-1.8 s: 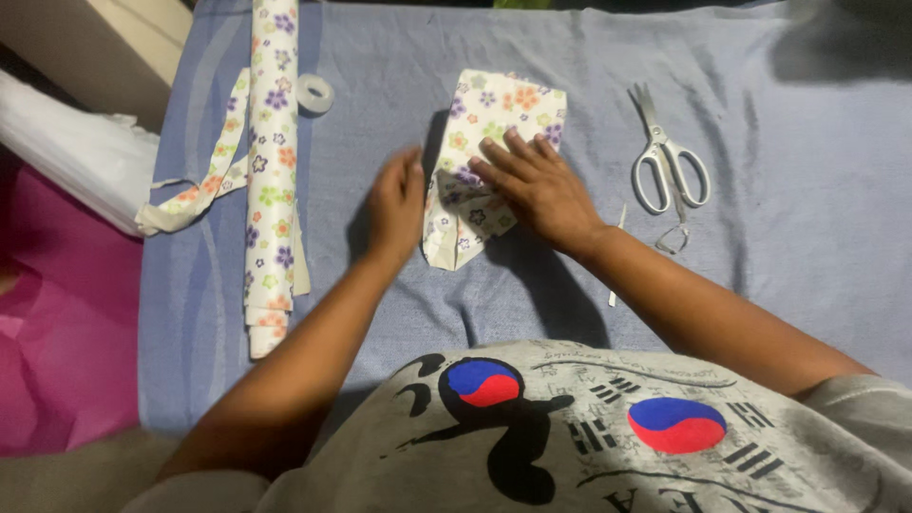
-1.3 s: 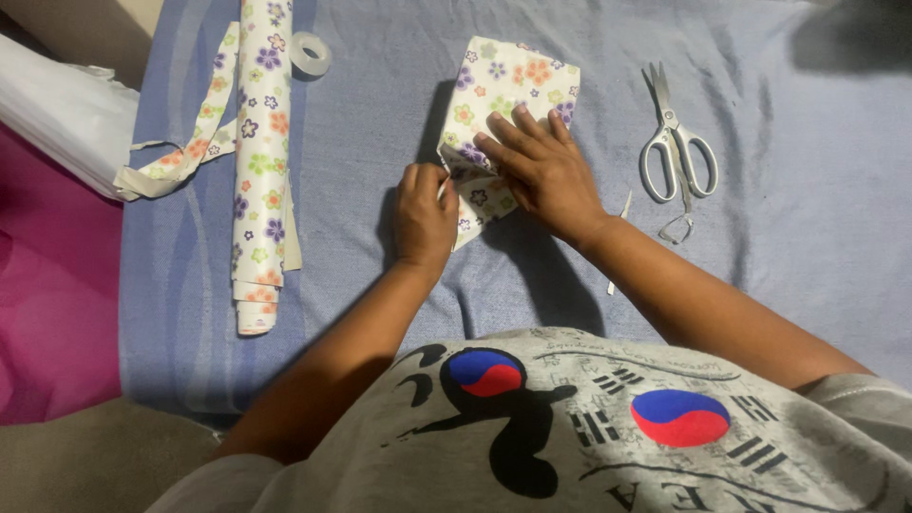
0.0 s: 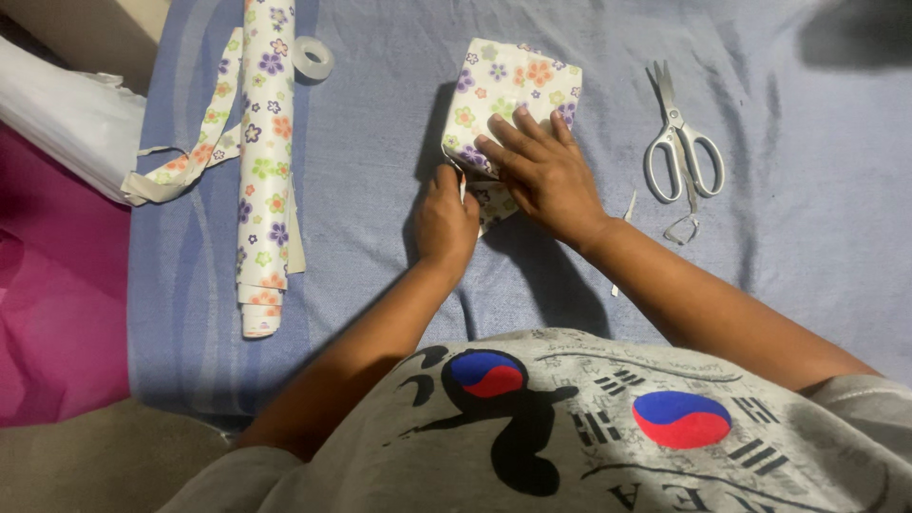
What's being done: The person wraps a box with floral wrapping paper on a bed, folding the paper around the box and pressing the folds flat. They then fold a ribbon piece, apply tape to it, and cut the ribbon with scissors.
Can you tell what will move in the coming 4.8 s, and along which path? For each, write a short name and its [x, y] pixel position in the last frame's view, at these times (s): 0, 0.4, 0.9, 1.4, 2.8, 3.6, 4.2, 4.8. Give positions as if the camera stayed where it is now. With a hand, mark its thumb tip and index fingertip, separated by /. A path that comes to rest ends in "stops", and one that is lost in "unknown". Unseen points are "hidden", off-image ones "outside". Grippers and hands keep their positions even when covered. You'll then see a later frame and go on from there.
left hand: [469, 192]/[454, 178] [460, 206]/[457, 191] [482, 246]/[465, 206] [506, 227]/[483, 198] [478, 221]/[446, 186] [535, 287]/[479, 226] [505, 248]/[461, 200] [497, 246]/[453, 193]

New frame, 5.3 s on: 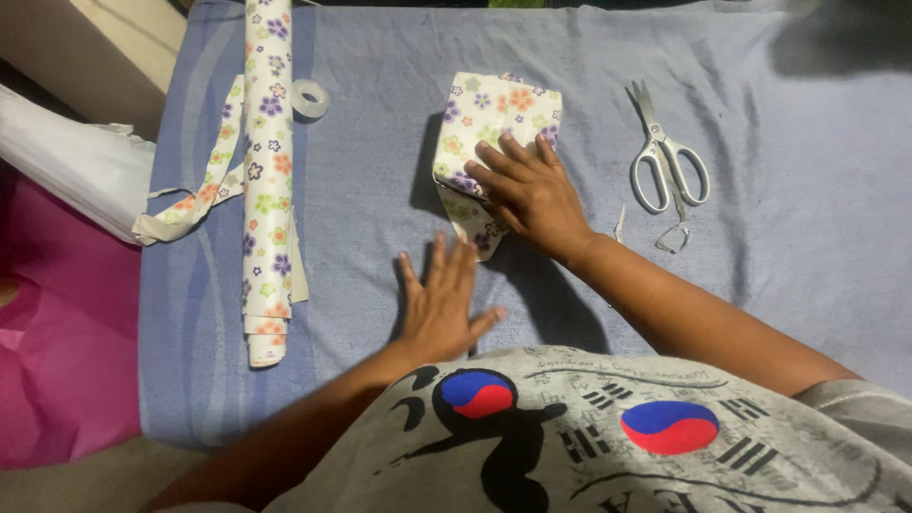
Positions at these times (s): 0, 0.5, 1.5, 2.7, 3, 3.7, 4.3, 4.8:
left hand: [503, 303]/[465, 239] [512, 291]/[464, 232] [518, 343]/[502, 270] [501, 303]/[487, 246] [494, 293]/[488, 239] [491, 295]/[491, 240] [487, 289]/[486, 238] [488, 263]/[481, 224]
right hand: [488, 205]/[468, 166] [492, 205]/[468, 166] [494, 202]/[467, 174] [524, 280]/[495, 240] [520, 278]/[495, 239] [522, 266]/[510, 229] [515, 277]/[495, 236] [574, 158]/[578, 135]

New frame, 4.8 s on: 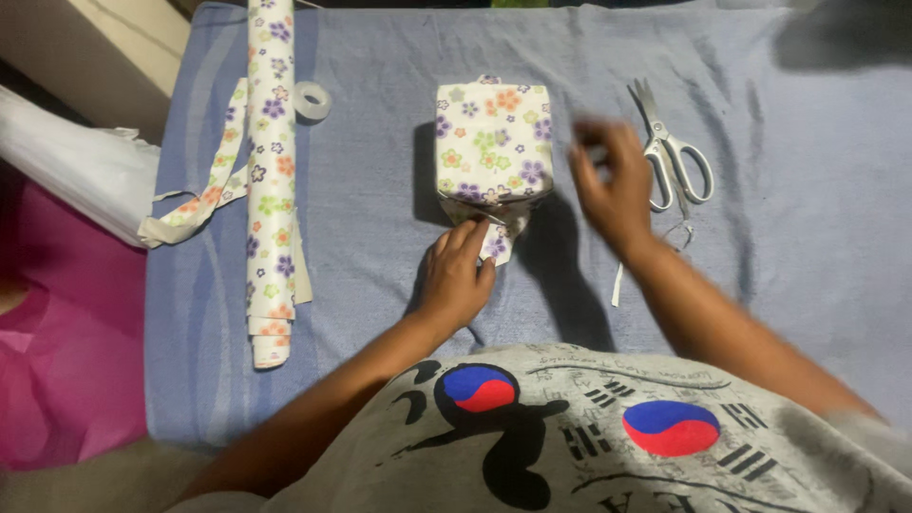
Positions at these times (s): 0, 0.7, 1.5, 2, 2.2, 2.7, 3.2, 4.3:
box wrapped in floral paper: [493, 151] [453, 169] stops
left hand: [491, 262]/[484, 223] [431, 180]/[406, 180] [424, 180]/[407, 180] [426, 177]/[402, 179] [425, 171]/[412, 171] [403, 204]/[411, 207] [427, 241]/[394, 191] [422, 166]/[424, 175]
right hand: [576, 157]/[581, 134] [522, 217]/[522, 199] [509, 242]/[518, 186] [503, 238]/[513, 187] [514, 232]/[513, 181] [514, 220]/[510, 186] [527, 233]/[520, 188] [502, 161]/[498, 173]

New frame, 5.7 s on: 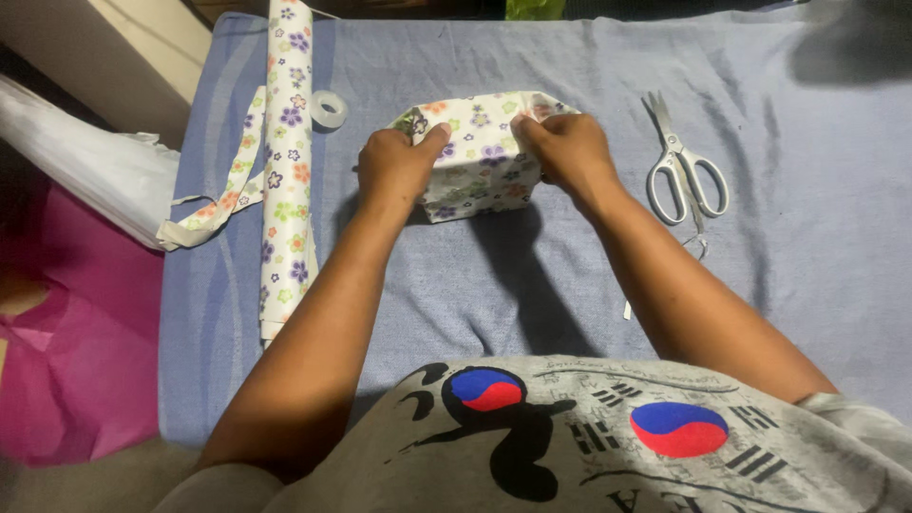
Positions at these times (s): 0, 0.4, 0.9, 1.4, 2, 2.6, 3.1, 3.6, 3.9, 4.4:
box wrapped in floral paper: [476, 150] [478, 144] [479, 172] [482, 175] [481, 172] [479, 178] [480, 185] [486, 187] [484, 187] [477, 207]
left hand: [449, 127]/[419, 162] [447, 138]/[434, 162] [458, 240]/[435, 233] [437, 195]/[446, 200] [449, 197]/[451, 201] [427, 171]/[430, 170] [429, 172]/[436, 167] [436, 167]/[441, 170] [431, 162]/[435, 158] [445, 158]/[449, 153]
right hand: [520, 121]/[529, 147] [522, 121]/[527, 129] [528, 230]/[529, 216] [536, 205]/[528, 204] [526, 202]/[517, 197] [489, 282]/[490, 253] [475, 116]/[472, 85] [421, 135]/[417, 140] [429, 125]/[423, 138] [472, 127]/[465, 135]

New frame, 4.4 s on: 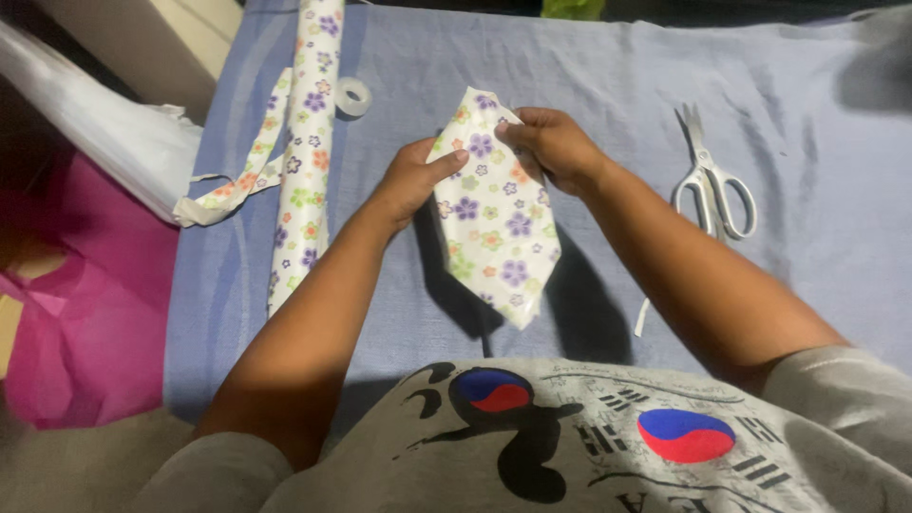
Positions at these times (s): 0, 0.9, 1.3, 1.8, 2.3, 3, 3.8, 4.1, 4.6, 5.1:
box wrapped in floral paper: [494, 207] [493, 203] [495, 204] [496, 206] [496, 207] [493, 225] [490, 226] [490, 227] [485, 224] [491, 220]
left hand: [466, 154]/[470, 149] [465, 155]/[449, 122] [512, 251]/[503, 179] [512, 252]/[506, 182] [513, 252]/[507, 181] [510, 248]/[492, 192] [509, 256]/[477, 191] [508, 257]/[472, 188] [497, 265]/[456, 159] [509, 252]/[460, 171]
right hand: [497, 125]/[489, 132] [503, 130]/[491, 127] [504, 131]/[494, 127] [493, 132]/[496, 128] [480, 131]/[474, 125] [503, 175]/[485, 154] [478, 169]/[472, 153] [478, 188]/[472, 171] [483, 227]/[466, 204] [497, 187]/[482, 156]

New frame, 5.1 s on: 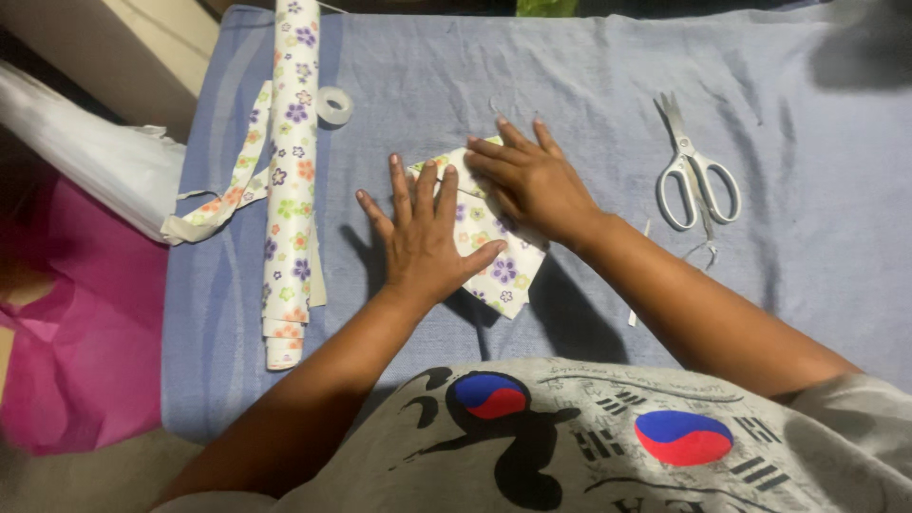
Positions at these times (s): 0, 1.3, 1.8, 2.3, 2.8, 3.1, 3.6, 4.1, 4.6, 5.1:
left hand: [500, 250]/[446, 173] [490, 247]/[469, 168] [499, 245]/[473, 181] [486, 243]/[470, 176] [490, 246]/[466, 179] [487, 246]/[467, 183] [491, 243]/[468, 192] [483, 248]/[468, 191] [474, 245]/[473, 190] [467, 233]/[457, 182]
right hand: [484, 187]/[466, 157] [491, 236]/[475, 194] [508, 179]/[488, 153] [493, 237]/[492, 187] [498, 219]/[491, 194] [474, 218]/[478, 154] [493, 170]/[486, 153] [488, 249]/[481, 199] [481, 230]/[479, 197] [480, 230]/[481, 191]

